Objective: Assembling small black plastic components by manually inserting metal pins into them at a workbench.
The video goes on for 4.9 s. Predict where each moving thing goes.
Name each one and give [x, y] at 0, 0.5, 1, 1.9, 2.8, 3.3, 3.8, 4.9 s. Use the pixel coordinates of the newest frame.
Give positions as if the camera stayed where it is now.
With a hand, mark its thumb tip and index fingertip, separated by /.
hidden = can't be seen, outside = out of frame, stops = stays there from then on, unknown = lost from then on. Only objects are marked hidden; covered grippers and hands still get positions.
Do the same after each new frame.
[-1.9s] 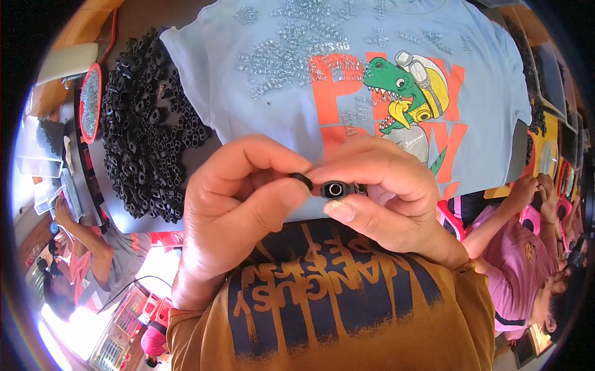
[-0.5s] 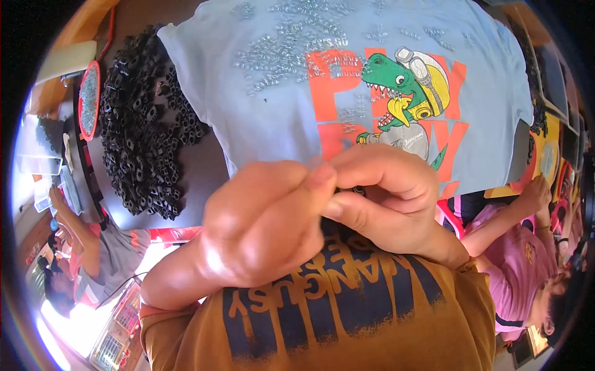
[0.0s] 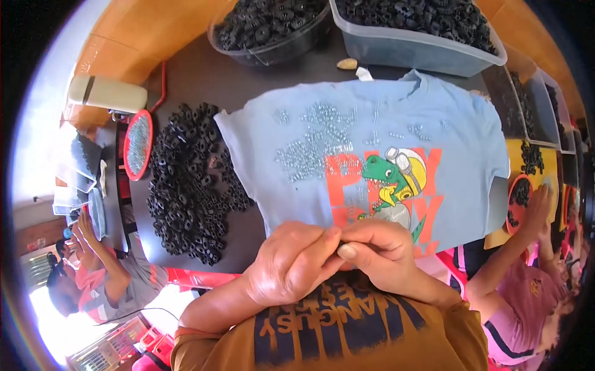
black plastic housing: hidden hidden hidden hidden [336, 282] [338, 277] [354, 260] [330, 269]
small metal spring: hidden hidden hidden hidden hidden hidden [340, 257] [316, 270]
left hand: [338, 251]/[338, 233] [284, 108]/[268, 75] [200, 119]/[200, 99] [237, 220]/[240, 207] [332, 217]/[342, 204] [332, 210]/[335, 194] [327, 259]/[336, 247] [301, 274]/[310, 261]
right hand: [341, 252]/[334, 245] [345, 247]/[330, 236] [352, 242]/[339, 232] [350, 236]/[342, 222] [335, 284]/[336, 270] [338, 282]/[338, 265] [348, 269]/[347, 251] [326, 278]/[324, 262]

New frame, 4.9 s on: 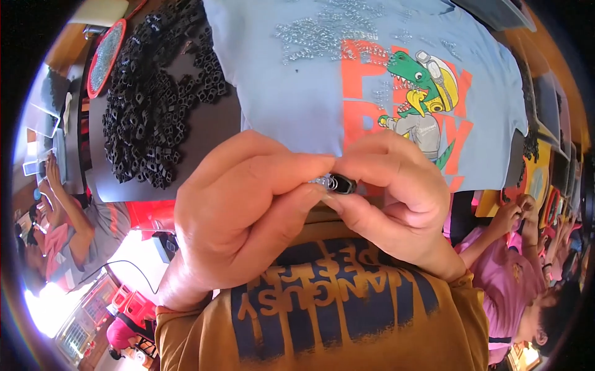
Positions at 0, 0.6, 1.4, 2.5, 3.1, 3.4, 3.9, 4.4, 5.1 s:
black plastic housing: [341, 185] [339, 182] [336, 178] [329, 178] [332, 176] [336, 171] [334, 175] [346, 171] [331, 171]
small metal spring: [323, 181] [331, 179] [340, 178] [325, 178] hidden hidden hidden hidden hidden
small black plastic plunger: hidden hidden hidden [312, 172] [323, 169] [327, 164] [330, 170] hidden hidden
left hand: [298, 188]/[314, 165] [287, 194]/[311, 163] [222, 112]/[217, 101] [296, 169]/[297, 157] [304, 179]/[308, 161] [303, 175]/[313, 157] [301, 177]/[315, 161] [320, 187]/[325, 154] [318, 183]/[328, 156]
right hand: [331, 201]/[337, 170] [319, 194]/[318, 167] [323, 196]/[333, 166] [323, 196]/[325, 168] [324, 188]/[329, 172] [326, 185]/[332, 171] [329, 198]/[335, 175] [334, 190]/[341, 173] [332, 185]/[327, 168]

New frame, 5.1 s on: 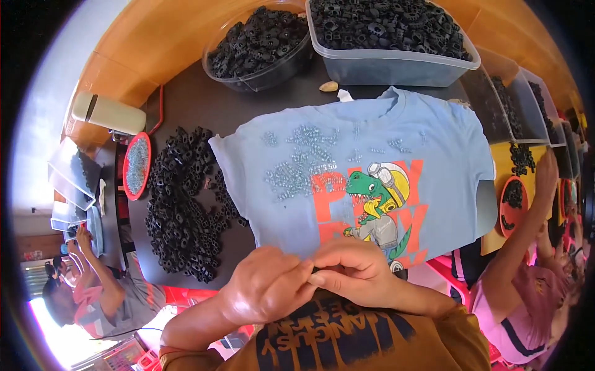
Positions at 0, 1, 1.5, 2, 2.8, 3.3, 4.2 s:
black plastic housing: hidden hidden hidden hidden [191, 240] [199, 263] [313, 306]
left hand: [310, 276]/[307, 263] [199, 206]/[201, 192] [208, 205]/[207, 195] [278, 287]/[273, 279] [300, 296]/[308, 279] [265, 279]/[289, 270] [256, 274]/[264, 264]
right hand: [317, 277]/[312, 267] [322, 272]/[313, 260] [321, 266]/[314, 255] [325, 262]/[321, 254] [195, 238]/[197, 233] [207, 269]/[189, 251] [317, 320]/[303, 297]

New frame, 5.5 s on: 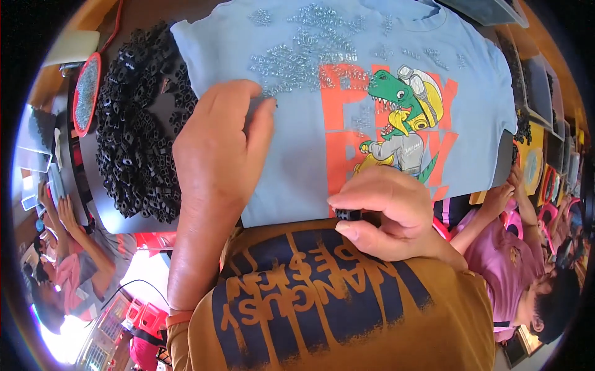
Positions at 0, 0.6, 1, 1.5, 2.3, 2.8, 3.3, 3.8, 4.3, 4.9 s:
black plastic housing: [350, 214] [353, 191] [332, 200] [320, 207] [317, 177] [310, 176] [309, 172] [304, 185] [302, 193] [317, 192]
small black plastic plunger: hidden hidden hidden hidden [265, 179] [279, 169] [248, 173] [274, 186] [285, 194] [288, 187]
small metal spring: hidden [284, 148] [310, 208] [315, 196] [324, 176] [315, 174] [314, 171] [300, 184] hidden hidden
left hand: [260, 107]/[252, 95] [263, 164]/[264, 161] [284, 220]/[283, 223] [294, 211]/[290, 210] [268, 193]/[274, 115] [277, 184]/[269, 152] [250, 186]/[236, 158] [256, 196]/[278, 168] [265, 207]/[271, 190] [270, 196]/[291, 186]
right hand: [338, 225]/[337, 203] [342, 210]/[339, 180] [340, 199]/[321, 177] [334, 203]/[317, 184] [309, 202]/[295, 168] [302, 201]/[287, 170] [302, 200]/[287, 166] [301, 207]/[298, 173] [309, 204]/[292, 176] [313, 201]/[305, 181]

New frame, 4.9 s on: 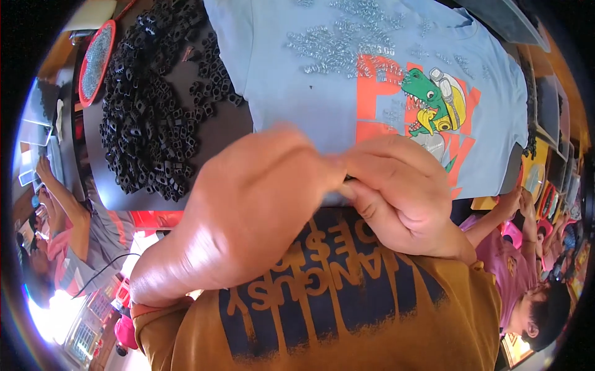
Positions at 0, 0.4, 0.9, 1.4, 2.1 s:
black plastic housing: [349, 177] [344, 172] [343, 193] [340, 179] [348, 169]
small black plastic plunger: [324, 169] [325, 165] [328, 187] hidden hidden
left hand: [300, 177]/[327, 169] [293, 173]/[310, 156] [300, 193]/[311, 180] [307, 200]/[331, 155] [326, 181]/[344, 152]
right hand: [342, 186]/[341, 165] [344, 184]/[341, 155] [340, 204]/[336, 175] [343, 193]/[337, 174] [347, 186]/[339, 168]

